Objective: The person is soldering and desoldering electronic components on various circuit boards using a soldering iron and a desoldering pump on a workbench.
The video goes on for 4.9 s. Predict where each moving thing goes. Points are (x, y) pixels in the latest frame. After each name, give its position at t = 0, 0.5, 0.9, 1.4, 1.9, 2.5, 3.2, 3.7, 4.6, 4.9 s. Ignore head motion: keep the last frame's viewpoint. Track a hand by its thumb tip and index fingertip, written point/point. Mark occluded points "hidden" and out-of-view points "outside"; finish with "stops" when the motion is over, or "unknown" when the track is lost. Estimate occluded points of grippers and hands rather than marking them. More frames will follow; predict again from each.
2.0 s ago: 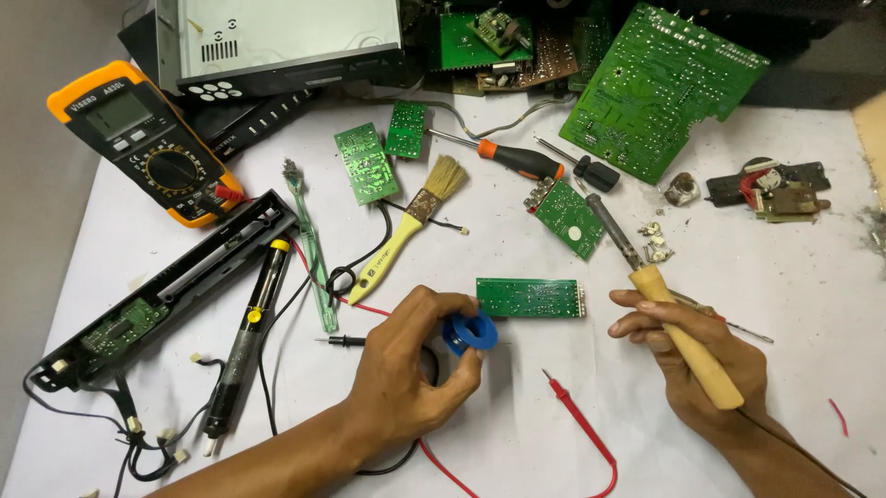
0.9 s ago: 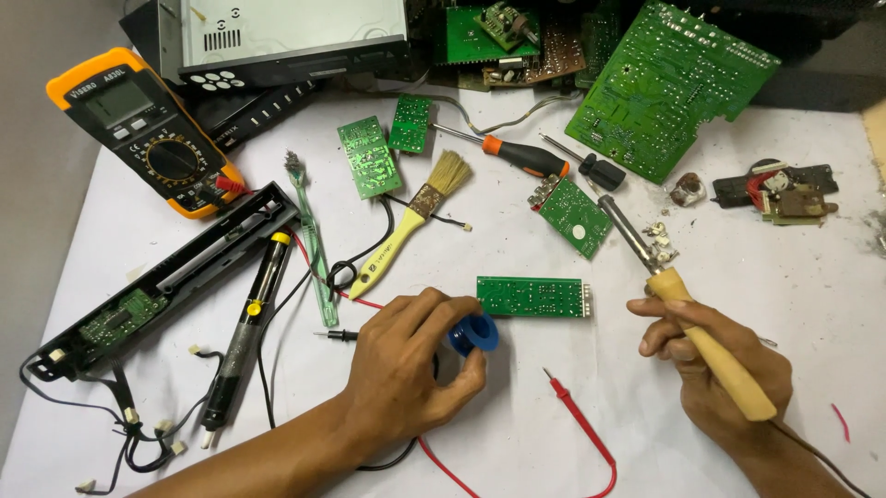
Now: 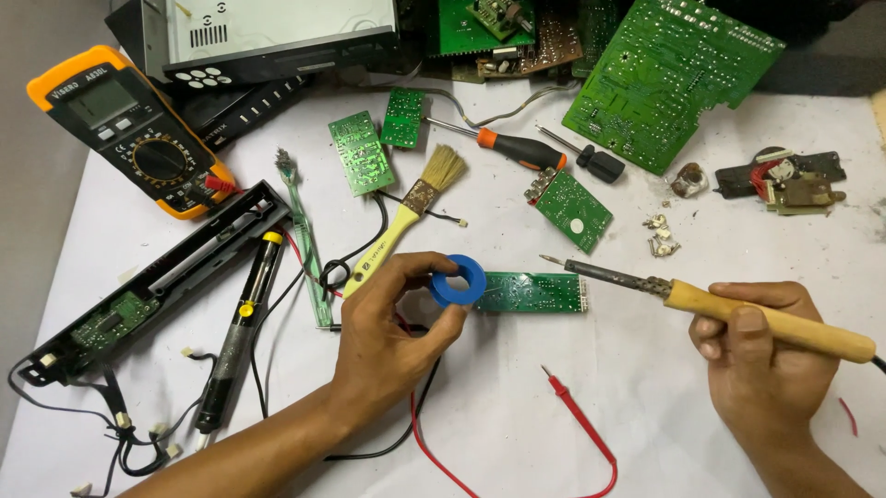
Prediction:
wooden-handled soldering iron: (699, 302) (697, 305) (695, 308) (683, 327) (677, 333) stops
blue solder wire spool: (457, 282) (464, 280) (466, 275) (484, 290) (487, 293) stops
left hand: (454, 302)/(451, 268) (461, 300)/(454, 271) (467, 294)/(456, 263) (488, 305)/(478, 281) (488, 309)/(483, 286) stops
right hand: (744, 300)/(727, 301) (744, 296)/(732, 304) (742, 299)/(732, 307) (720, 321)/(729, 325) (704, 325)/(715, 331) (712, 315)/(721, 327) (712, 308)/(721, 325) (710, 312)/(721, 325) stops

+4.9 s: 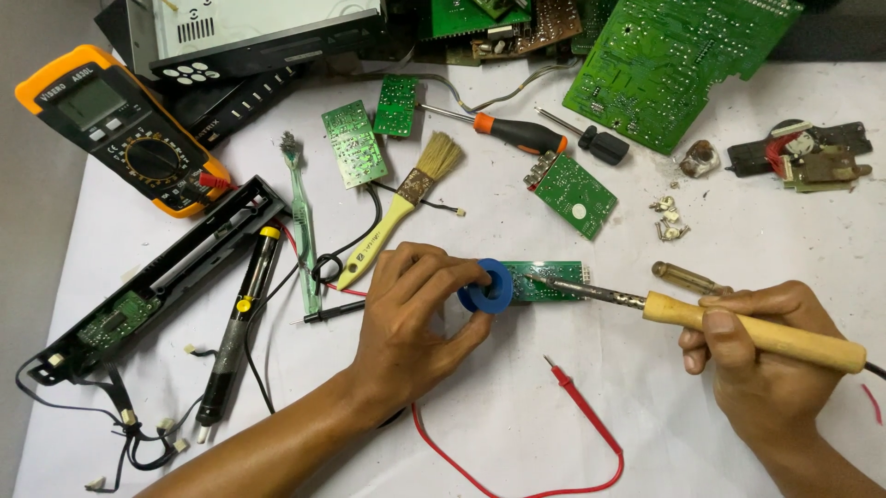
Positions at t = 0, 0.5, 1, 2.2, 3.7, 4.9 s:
blue solder wire spool: (486, 286) (486, 285) (488, 285) (486, 286) (487, 285) (461, 265)
left hand: (488, 303)/(481, 280) (486, 301)/(480, 280) (487, 299)/(482, 281) (488, 298)/(483, 281) (489, 297)/(485, 279) (465, 281)/(452, 255)

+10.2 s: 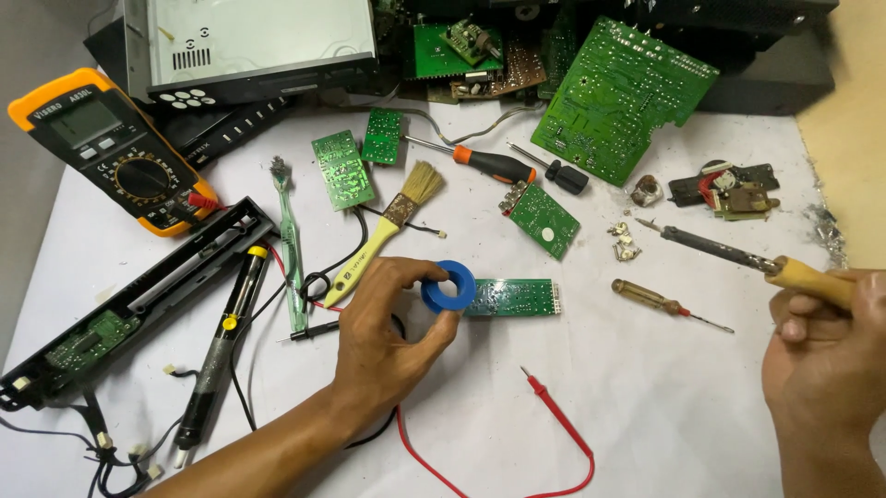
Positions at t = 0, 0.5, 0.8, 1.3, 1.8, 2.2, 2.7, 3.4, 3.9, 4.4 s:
wooden-handled soldering iron: (800, 278) (777, 282) (771, 284) (768, 278) (758, 286) (759, 288) (760, 285) (757, 279) (726, 270) (678, 279)
blue solder wire spool: (447, 288) (449, 289) (448, 289) (441, 337) (439, 384) (438, 370) stops
green toothbrush: (291, 246) (291, 246) (291, 246) (291, 246) (291, 246) (291, 246) (291, 246) (293, 231) (275, 212) (457, 269)
left hand: (450, 301)/(442, 277) (454, 302)/(443, 278) (452, 302)/(442, 278) (442, 352)/(453, 311) (430, 400)/(448, 383) (418, 387)/(436, 380) (413, 391)/(427, 336) (303, 256)/(273, 260) (275, 241)/(257, 227) (382, 331)/(436, 258)
right hand: (869, 280)/(832, 285) (825, 274)/(806, 292) (822, 279)/(803, 293) (831, 267)/(796, 279) (828, 253)/(798, 296) (830, 253)/(802, 296) (837, 257)/(795, 300) (825, 254)/(796, 299) (794, 259)/(761, 284) (725, 273)/(716, 294)

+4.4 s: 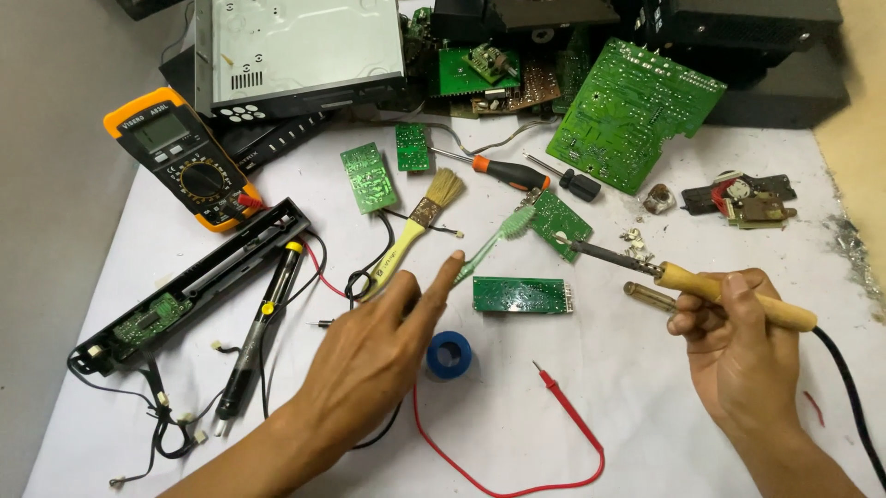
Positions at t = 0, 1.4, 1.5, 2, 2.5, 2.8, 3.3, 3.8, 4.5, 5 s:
wooden-handled soldering iron: (687, 282) (664, 288) (659, 292) (652, 290) (641, 297) (633, 300) (640, 299) (655, 289) (653, 291) (659, 287)
green toothbrush: (471, 264) (495, 268) (486, 267) (455, 242) (476, 261) (480, 266) (458, 246) (474, 252) (463, 245) (482, 259)
left hand: (401, 320)/(452, 252) (414, 328)/(475, 264) (408, 329)/(467, 260) (418, 304)/(445, 240) (436, 312)/(459, 250) (432, 315)/(461, 254) (419, 301)/(448, 241) (429, 304)/(460, 248) (412, 305)/(453, 240) (416, 315)/(466, 256)
right hand: (733, 276)/(725, 297) (696, 308)/(692, 291) (686, 313)/(689, 292) (665, 324)/(671, 310) (655, 334)/(656, 333) (645, 339)/(648, 340) (651, 336)/(654, 337) (673, 320)/(677, 309) (667, 323)/(672, 310) (685, 309)/(688, 294)

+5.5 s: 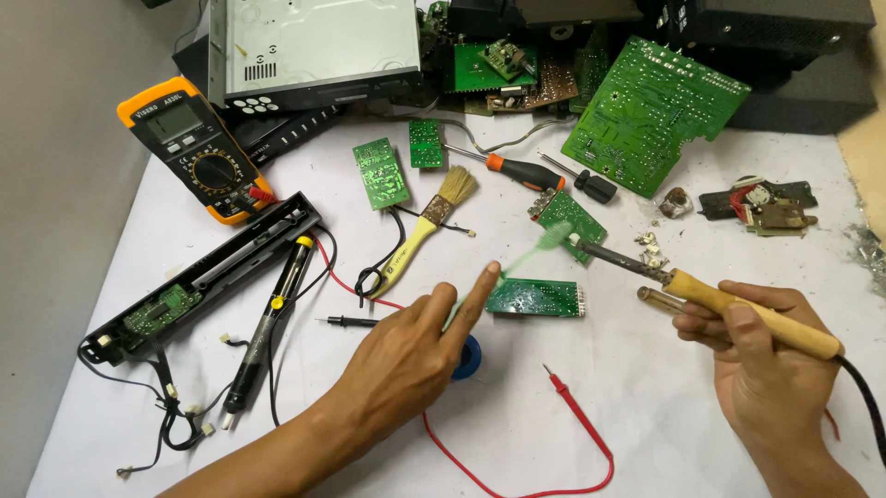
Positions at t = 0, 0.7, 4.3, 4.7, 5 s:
wooden-handled soldering iron: (695, 292) (755, 267) hidden (826, 217) (826, 218)
green toothbrush: (504, 274) (340, 253) hidden (314, 321) (314, 321)
small dark green circuit board: (425, 144) (425, 144) (426, 140) (417, 137) (428, 164)
left hand: (426, 324)/(484, 263) (316, 299)/(323, 242) (394, 183)/(422, 157) (400, 144)/(403, 125) (391, 171)/(398, 156)
right hand: (734, 304)/(730, 289) (807, 282)/(789, 267) unknown

